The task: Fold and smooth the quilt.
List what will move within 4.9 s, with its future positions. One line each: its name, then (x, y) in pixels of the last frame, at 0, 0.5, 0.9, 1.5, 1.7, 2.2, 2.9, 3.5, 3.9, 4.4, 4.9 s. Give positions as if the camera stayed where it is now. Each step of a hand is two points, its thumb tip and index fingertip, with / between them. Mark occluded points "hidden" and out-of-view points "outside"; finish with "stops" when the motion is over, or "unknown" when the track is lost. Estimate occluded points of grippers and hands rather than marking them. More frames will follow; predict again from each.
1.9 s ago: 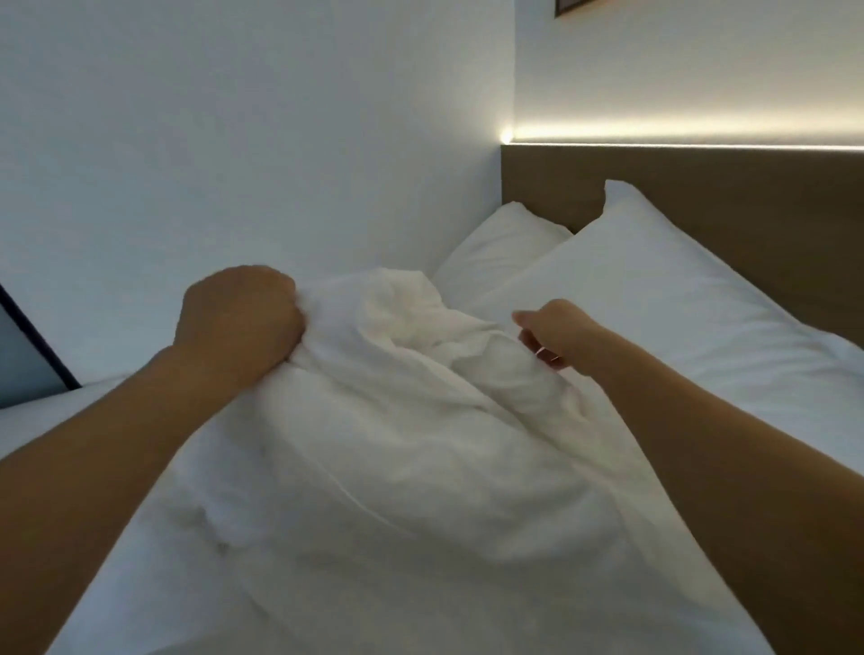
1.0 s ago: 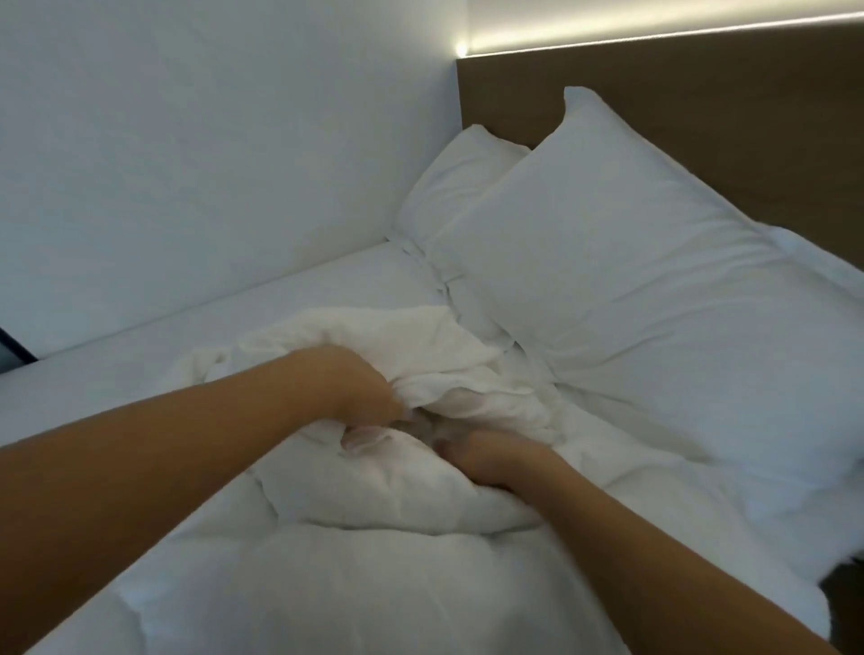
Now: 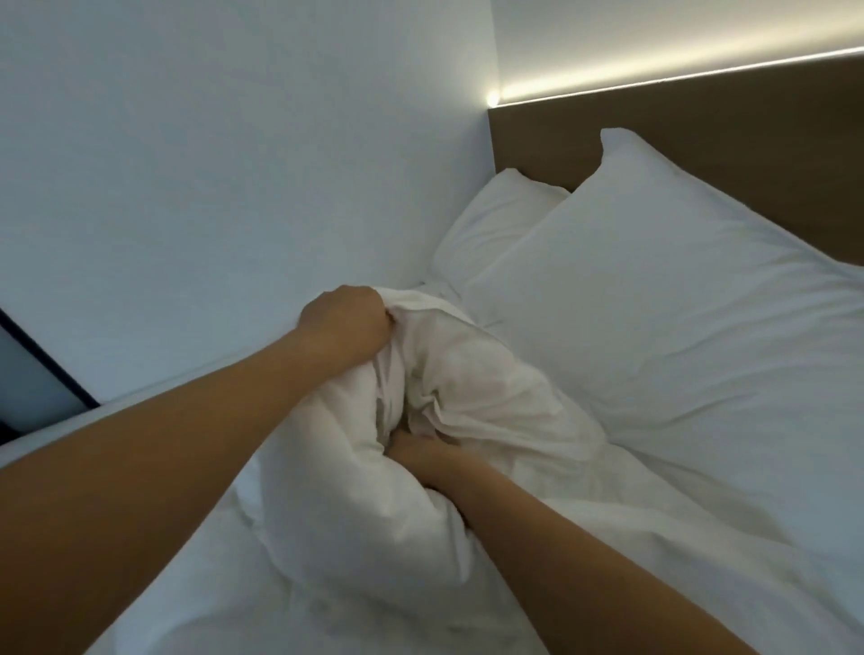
white quilt: (405, 506) (449, 450) (466, 488) (445, 466) (409, 506) (233, 607) outside outside outside outside (35, 654)
left hand: (381, 308)/(368, 319) (440, 346)/(381, 270) (447, 446)/(434, 422) (391, 425)/(378, 412) (370, 470)/(368, 432) (166, 524)/(136, 519) (152, 572)/(139, 548) outside outside outside (2, 545)/(50, 563)
right hand: (366, 465)/(382, 448) (451, 191)/(437, 204) (481, 352)/(493, 390) (532, 354)/(562, 328) (482, 330)/(495, 284) (251, 526)/(280, 473) (191, 608)/(241, 545) outside outside outside outside

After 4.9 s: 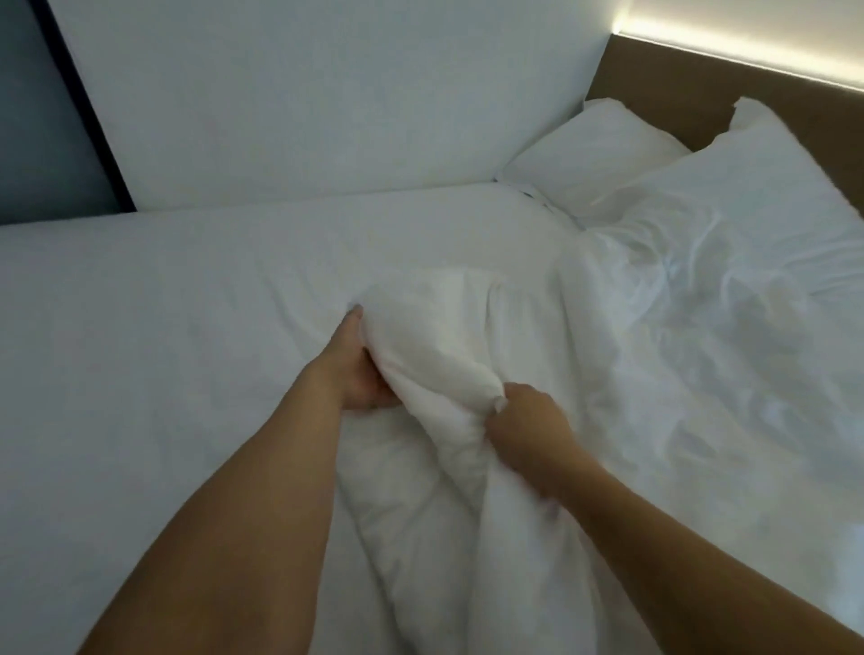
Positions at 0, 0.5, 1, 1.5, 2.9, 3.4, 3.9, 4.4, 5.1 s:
white quilt: (540, 378) (511, 389) (528, 391) (468, 365) (490, 464) (557, 514) (654, 544) (608, 528) (814, 347)
left hand: (370, 306)/(418, 333) (383, 161)/(388, 174) (492, 382)/(460, 359) (346, 360)/(336, 327) (314, 416)/(321, 426) (378, 454)/(346, 455) outside (472, 595)/(420, 594) (608, 244)/(604, 254)
right hand: (500, 414)/(498, 408) (549, 421)/(539, 413) (556, 342)/(557, 355) (428, 410)/(449, 374) outside/(302, 594) outside/(489, 628) outside outside outside

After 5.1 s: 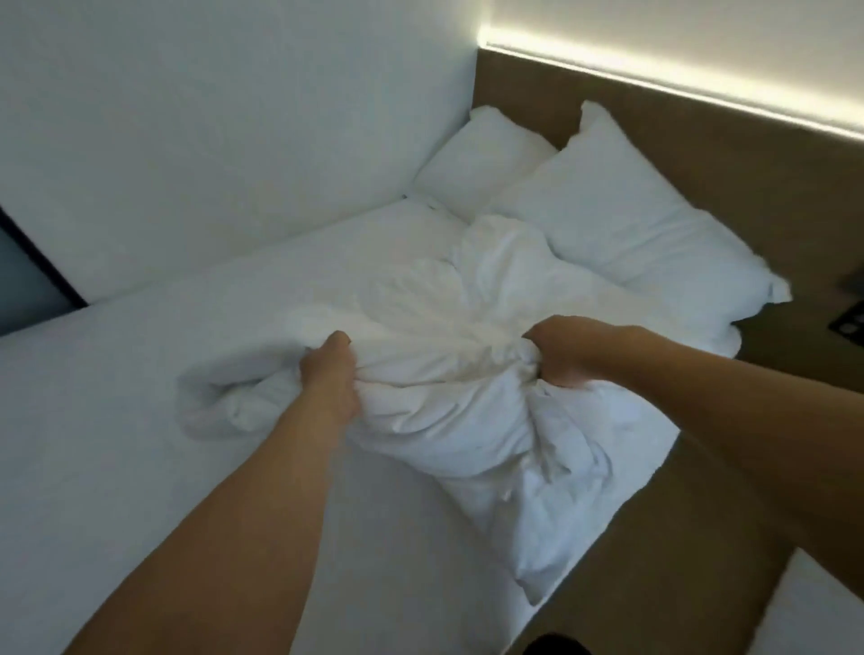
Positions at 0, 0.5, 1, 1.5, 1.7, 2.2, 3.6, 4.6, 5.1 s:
white quilt: (466, 385) hidden hidden hidden outside hidden outside (421, 311) (388, 336)

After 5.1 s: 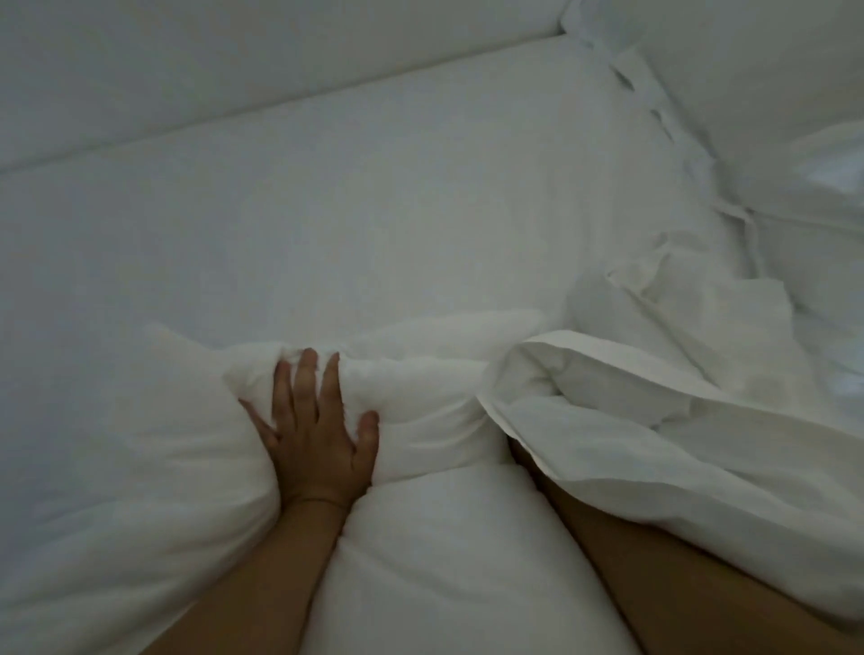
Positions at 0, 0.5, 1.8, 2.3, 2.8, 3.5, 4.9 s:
white quilt: (432, 500) (469, 540) (652, 586) outside hidden outside outside
left hand: (366, 407)/(329, 357) (380, 406)/(338, 381) (620, 330)/(575, 330) outside/(581, 642) outside outside (195, 576)/(166, 479)

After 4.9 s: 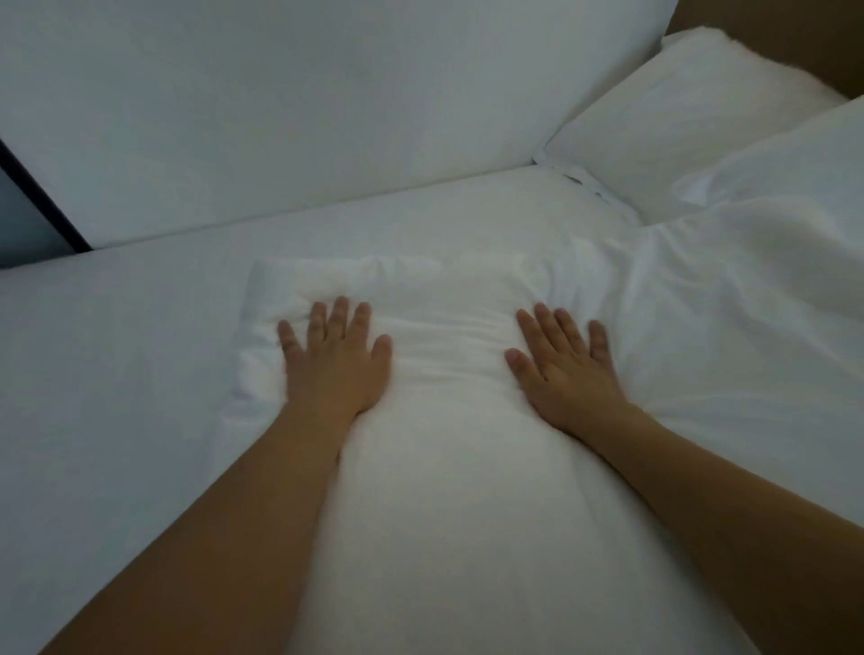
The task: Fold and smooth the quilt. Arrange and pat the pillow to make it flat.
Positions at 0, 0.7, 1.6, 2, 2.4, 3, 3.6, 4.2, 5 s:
white quilt: (479, 439) (537, 442) (507, 444) (519, 447) (500, 458) (509, 455) (461, 347) stops
left hand: (385, 338)/(362, 306) (536, 643)/(468, 517) (564, 601)/(472, 515) (576, 541)/(540, 460) (460, 433)/(405, 373) (438, 380)/(386, 345) outside unknown
right hand: (516, 351)/(527, 310) (736, 522)/(718, 441) outside (796, 511)/(777, 438) (733, 402)/(742, 343) (764, 366)/(783, 328) outside unknown

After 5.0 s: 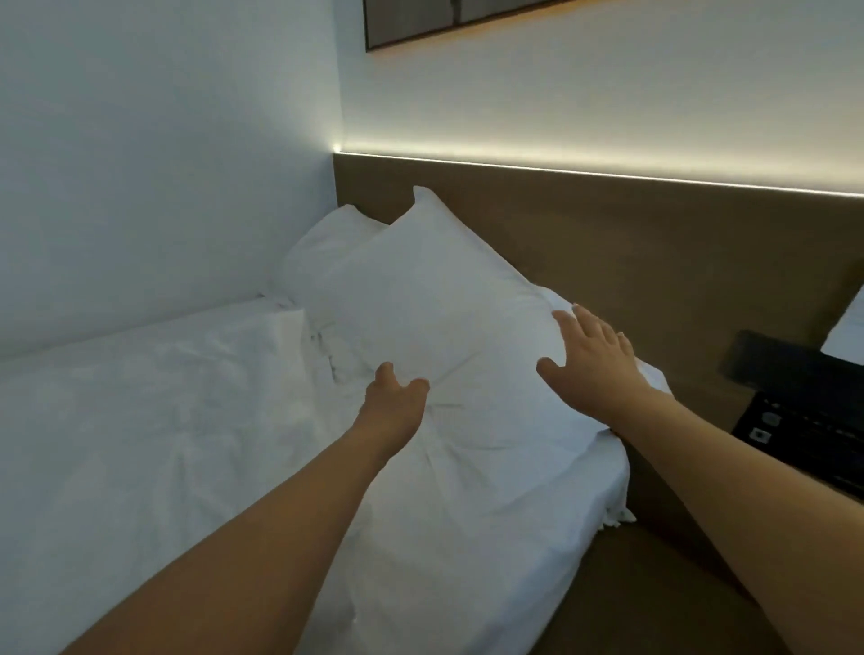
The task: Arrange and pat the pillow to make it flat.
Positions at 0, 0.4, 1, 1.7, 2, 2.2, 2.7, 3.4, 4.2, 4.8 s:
white pillow: (452, 331) (467, 336) (467, 339) (319, 202) (155, 191) (96, 282) (86, 348) (66, 441) stops
white pillow: (324, 243) (324, 243) (324, 243) (324, 243) (324, 243) (324, 243) (324, 243) (385, 298) (394, 301) (220, 203)
left hand: (421, 375)/(388, 360) (441, 361)/(407, 382) (448, 351)/(447, 371) (258, 186)/(278, 203) (113, 191)/(132, 198) (87, 287)/(107, 302) (125, 369)/(132, 389) (350, 283)/(320, 321) (333, 282)/(325, 299) (130, 187)/(143, 192)
right hand: (540, 358)/(557, 308) (513, 355)/(538, 327) (492, 328)/(509, 333) (324, 142)/(332, 154) (155, 139)/(167, 146) (123, 243)/(137, 238) (154, 342)/(161, 326) (372, 273)/(405, 255) (385, 230)/(390, 236) (211, 103)/(222, 101)

